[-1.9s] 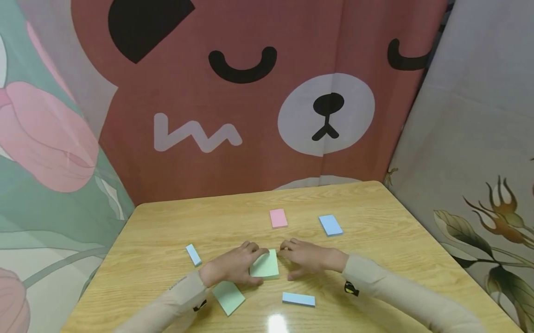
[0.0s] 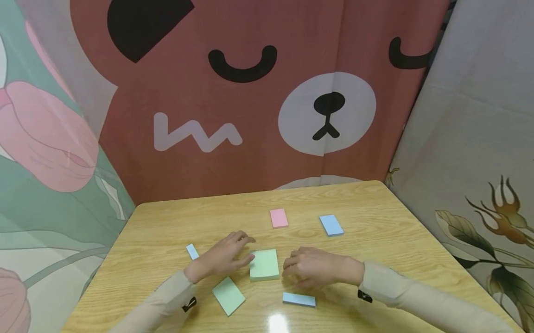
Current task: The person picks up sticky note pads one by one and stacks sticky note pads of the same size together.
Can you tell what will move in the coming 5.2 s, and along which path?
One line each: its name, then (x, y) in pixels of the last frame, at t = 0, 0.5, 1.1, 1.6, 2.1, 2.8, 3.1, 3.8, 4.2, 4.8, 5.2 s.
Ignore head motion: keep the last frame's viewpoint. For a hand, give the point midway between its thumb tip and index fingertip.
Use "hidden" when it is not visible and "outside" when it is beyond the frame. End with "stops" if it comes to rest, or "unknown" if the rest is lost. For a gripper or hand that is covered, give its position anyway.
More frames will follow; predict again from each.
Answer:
left hand: (257, 249) (251, 249) (245, 253) (235, 251) (227, 251) (217, 251) (211, 251) (205, 253) (203, 252) (201, 255) (200, 257)
right hand: (292, 285) (294, 289) (298, 298) (301, 301) (301, 303) (302, 302) (302, 301) (301, 304) (302, 305) stops

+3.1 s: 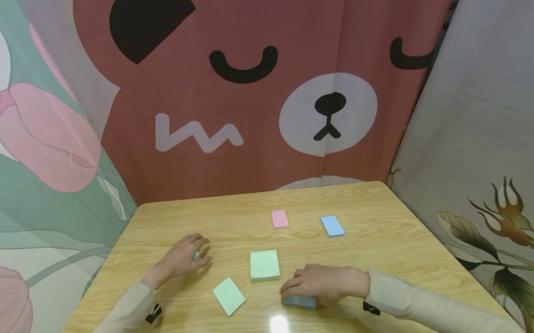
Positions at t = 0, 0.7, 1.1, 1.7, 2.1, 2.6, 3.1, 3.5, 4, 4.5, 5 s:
left hand: (212, 251) (206, 254) (203, 253) (202, 255) stops

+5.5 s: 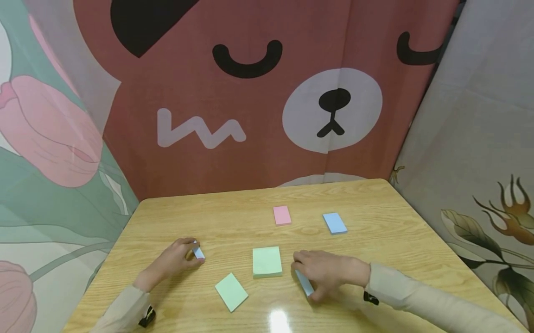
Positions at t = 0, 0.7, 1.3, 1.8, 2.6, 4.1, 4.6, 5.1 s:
narrow blue sticky note pad: (305, 282) (299, 268) (298, 261) stops
right hand: (304, 284) (298, 269) (295, 262) stops

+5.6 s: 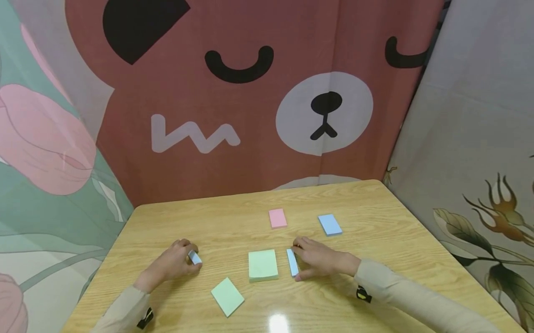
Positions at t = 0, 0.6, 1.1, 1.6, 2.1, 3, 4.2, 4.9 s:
narrow blue sticky note pad: (194, 256) (194, 256) (194, 257) (194, 256) (198, 254) (205, 255) (221, 253) (227, 250)
left hand: (200, 260) (201, 261) (202, 262) (201, 260) (205, 259) (212, 259) (227, 255) (234, 252)

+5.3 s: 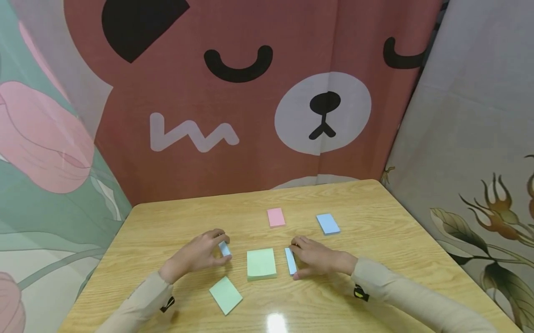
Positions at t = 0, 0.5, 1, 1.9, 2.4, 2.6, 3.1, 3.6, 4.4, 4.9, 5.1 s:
narrow blue sticky note pad: (224, 249) (231, 248) (240, 247) (258, 250) (269, 252) (272, 253) (280, 258) (287, 262) stops
left hand: (231, 251) (239, 250) (247, 250) (266, 253) (276, 255) (279, 256) (288, 261) (295, 266) (299, 268) (292, 261) (290, 262)

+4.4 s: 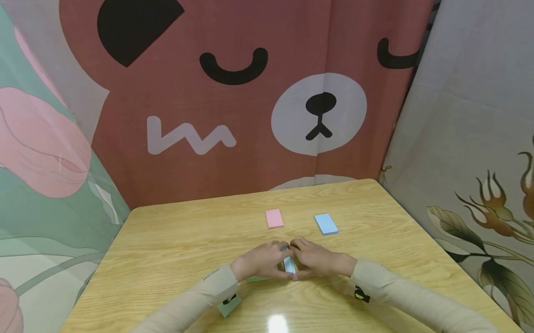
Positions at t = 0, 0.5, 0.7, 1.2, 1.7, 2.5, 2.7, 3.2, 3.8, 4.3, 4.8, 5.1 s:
left hand: (297, 268) (290, 262) (288, 262) (289, 262) (290, 262) (290, 262) (290, 262) (286, 259) (278, 257) (270, 255) (263, 256) (257, 258)
right hand: (290, 264) (291, 262) (291, 263) (291, 263) (291, 263) (292, 262) (292, 262) (294, 263) (301, 260) (306, 256) (307, 248) (309, 246)

